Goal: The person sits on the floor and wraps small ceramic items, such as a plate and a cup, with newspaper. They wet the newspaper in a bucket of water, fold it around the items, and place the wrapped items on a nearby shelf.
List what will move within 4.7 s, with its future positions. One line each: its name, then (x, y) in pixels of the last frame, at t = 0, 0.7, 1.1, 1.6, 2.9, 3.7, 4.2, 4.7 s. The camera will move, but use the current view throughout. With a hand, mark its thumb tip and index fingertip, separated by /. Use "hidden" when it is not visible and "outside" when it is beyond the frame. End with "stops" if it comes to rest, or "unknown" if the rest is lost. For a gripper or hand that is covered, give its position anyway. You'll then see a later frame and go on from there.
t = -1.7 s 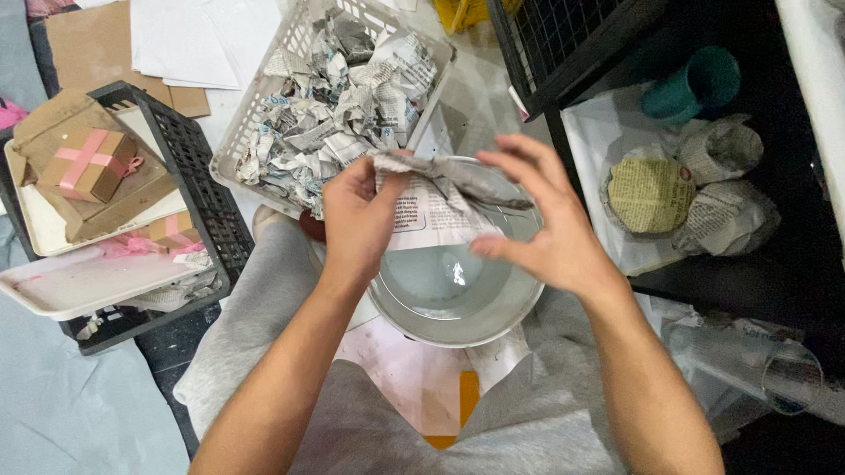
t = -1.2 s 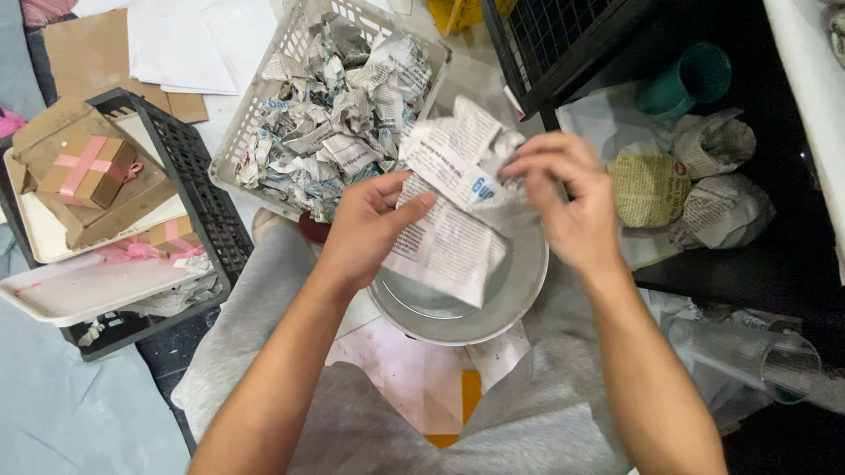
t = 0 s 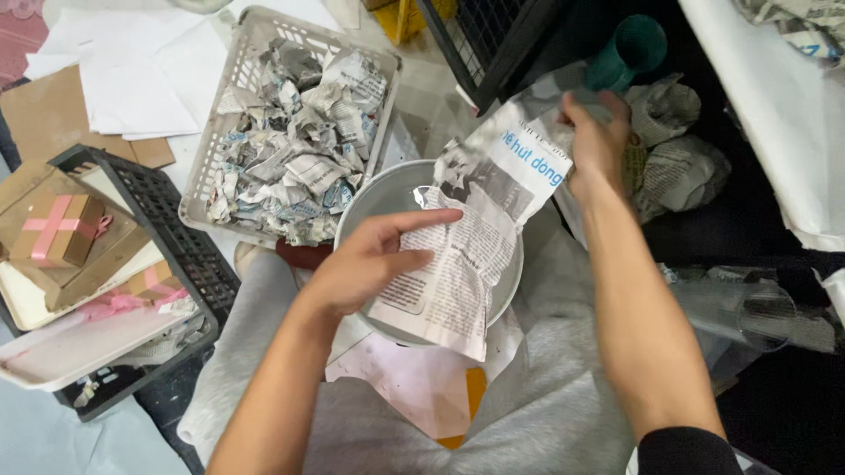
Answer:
teal mug: (626, 54) (624, 67) (529, 178) (452, 239) (443, 246) (437, 229) (411, 204) (446, 199)
newspaper sheet with blue headline: (475, 231) (443, 220) (415, 237) (356, 220) (401, 200) (454, 252) (492, 220) (472, 212)
left hand: (429, 264)/(460, 219) (422, 231)/(440, 185) (390, 240)/(397, 152) (346, 241)/(354, 164) (388, 265)/(405, 198) (424, 292)/(430, 214) (424, 244)/(404, 183) (416, 220)/(413, 171)
right hand: (568, 105)/(604, 97) (620, 78)/(593, 93) (576, 182)/(561, 224) (487, 265)/(508, 270) (507, 220)/(527, 265) (528, 193)/(527, 158) (534, 203)/(522, 185) (507, 205)/(473, 192)

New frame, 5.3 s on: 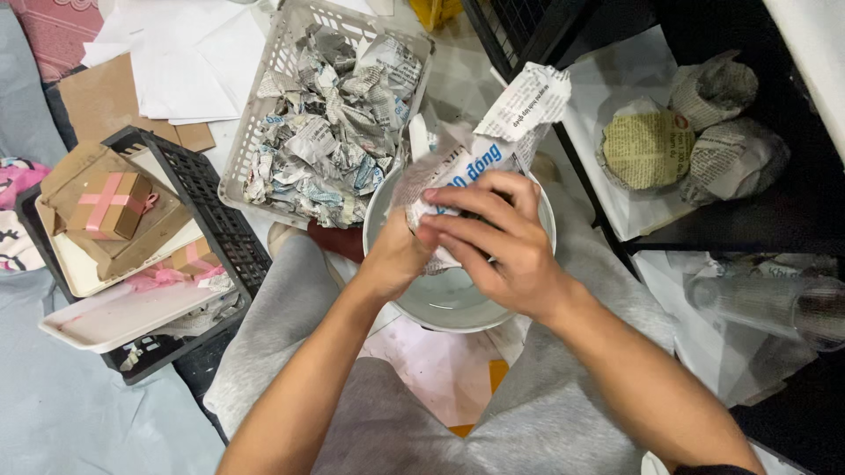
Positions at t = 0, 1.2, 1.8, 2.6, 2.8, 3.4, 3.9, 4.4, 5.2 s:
teal mug: (449, 205) (468, 233) (469, 213) (464, 216) (479, 225) (481, 238) (463, 218) (453, 217) (457, 212)
newspaper sheet with blue headline: (473, 172) (468, 237) (452, 222) (460, 216) (480, 228) (481, 241) (463, 231) (453, 236) (452, 225)
left hand: (424, 231)/(451, 199) (490, 282)/(486, 207) (501, 263)/(478, 193) (484, 253)/(467, 183) (492, 264)/(472, 183) (489, 280)/(501, 200) (486, 258)/(438, 192) (483, 266)/(423, 210) (481, 248)/(437, 176)
right hand: (444, 240)/(441, 220) (471, 232)/(494, 200) (474, 220)/(479, 212) (455, 230)/(476, 176) (481, 209)/(490, 199) (495, 207)/(486, 200) (530, 173)/(521, 161) (498, 226)/(507, 182) (440, 252)/(463, 233)

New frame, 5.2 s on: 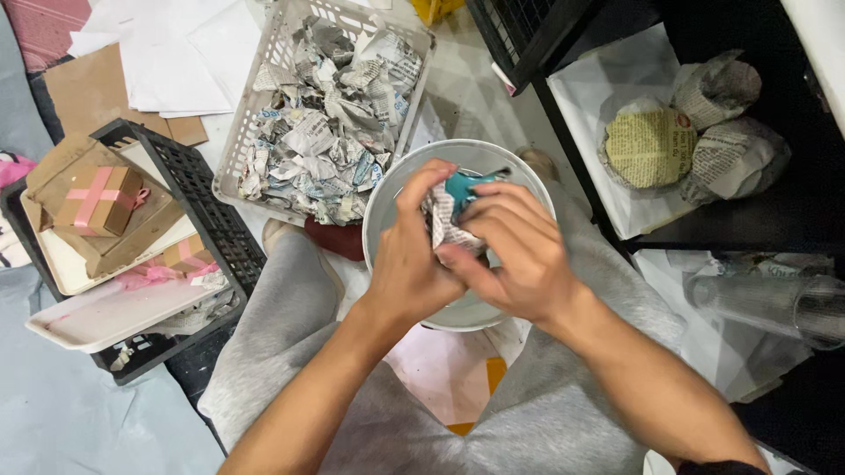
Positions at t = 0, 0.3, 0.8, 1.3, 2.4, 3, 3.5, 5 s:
teal mug: (458, 208) (456, 206) (463, 206) (495, 271) (550, 362) (515, 323) (522, 339) (528, 249)
newspaper sheet with blue headline: (453, 222) (455, 207) (463, 194) (493, 274) (547, 365) (513, 325) (523, 340) (536, 248)
left hand: (482, 244)/(438, 172) (474, 236)/(433, 161) (467, 223)/(436, 162) (478, 254)/(464, 214) (492, 270)/(505, 278) (456, 243)/(449, 245) (485, 269)/(485, 269) (505, 269)/(493, 201)
right hand: (442, 250)/(465, 230) (444, 221)/(465, 181) (451, 212)/(457, 202) (489, 199)/(508, 226) (604, 290)/(603, 316) (546, 302)/(567, 325) (550, 271)/(570, 297) (535, 206)/(558, 228)

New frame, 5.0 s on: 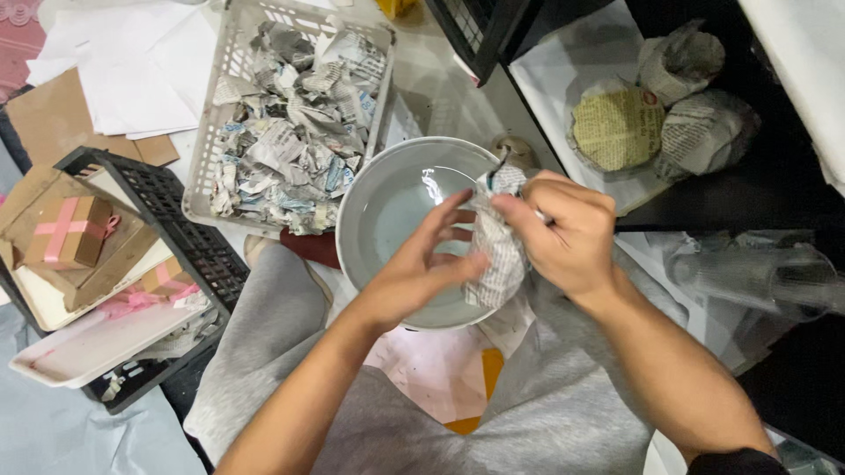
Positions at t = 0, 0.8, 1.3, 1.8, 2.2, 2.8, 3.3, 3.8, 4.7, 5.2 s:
teal mug: (499, 241) (491, 249) (479, 248) (455, 219) (480, 186) (647, 9) (627, 16) hidden hidden hidden
newspaper sheet with blue headline: (499, 241) (491, 249) (480, 248) (456, 215) (480, 182) (650, 4) (627, 14) (622, 8) stops
left hand: (477, 264)/(463, 195) (493, 319)/(458, 194) (498, 342)/(446, 170) (488, 283)/(421, 154) (492, 289)/(436, 141) (453, 289)/(444, 196) (439, 291)/(430, 211) (445, 283)/(452, 273) (522, 403)/(542, 360) outside
right hand: (501, 198)/(527, 217) (522, 182)/(512, 202) (532, 168)/(502, 201) (480, 195)/(486, 181) (489, 205)/(495, 177) (609, 5)/(640, 7) (585, 21)/(633, 7) (513, 167)/(554, 102) (572, 462)/(619, 414) outside

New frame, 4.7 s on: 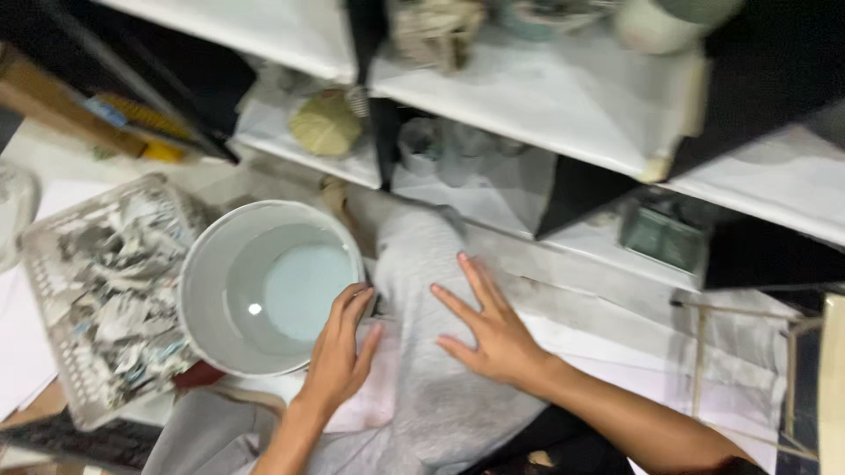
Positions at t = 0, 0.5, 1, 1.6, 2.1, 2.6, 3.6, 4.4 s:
crumpled newspaper sheet with light blue patch: hidden (679, 230) (679, 230) (679, 230) (635, 212) (660, 227) (529, 438) (519, 406)
left hand: (380, 331)/(369, 293) (556, 394)/(545, 334) (627, 369)/(600, 337) (608, 360)/(596, 330) (612, 365)/(602, 336) (607, 363)/(600, 335) (484, 395)/(480, 362) (495, 414)/(496, 379)
right hand: (438, 344)/(432, 289) (534, 396)/(543, 337) (599, 337)/(587, 318) (640, 289)/(631, 268) (635, 207)/(624, 199) (635, 223)/(650, 211) (528, 437)/(538, 387) (483, 301)/(482, 286)

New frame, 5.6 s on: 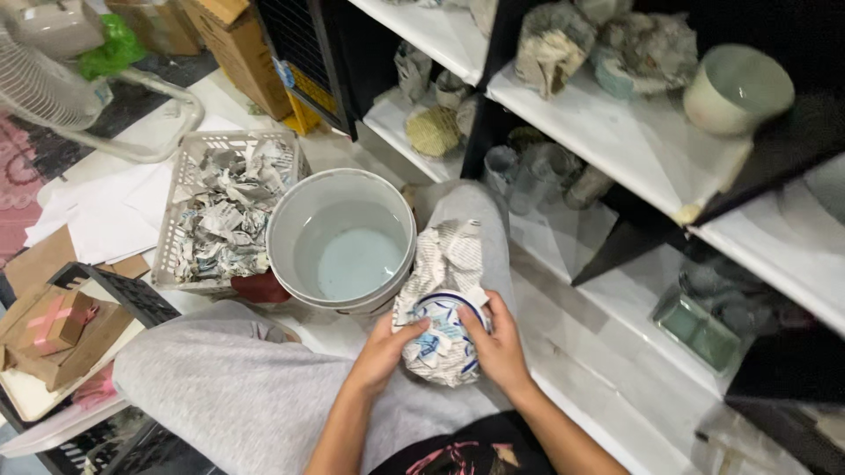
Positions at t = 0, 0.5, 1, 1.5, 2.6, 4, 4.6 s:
small blue and white floral plate: (444, 330) (383, 334) (374, 310) (377, 304) (377, 315) (620, 297) (659, 256)
crumpled newspaper sheet with light blue patch: (442, 293) (378, 305) (378, 278) (375, 266) (356, 271) (444, 328) (440, 331)
left hand: (426, 322)/(434, 307) (360, 327)/(348, 304) (397, 342)/(329, 301) (340, 325)/(324, 307) (328, 318)/(318, 296) (402, 342)/(402, 313) (396, 324)/(394, 297)
right hand: (461, 310)/(461, 294) (393, 314)/(385, 314) (396, 293)/(388, 286) (395, 291)/(386, 285) (395, 295)/(409, 258) (621, 319)/(615, 313) (628, 296)/(629, 288)

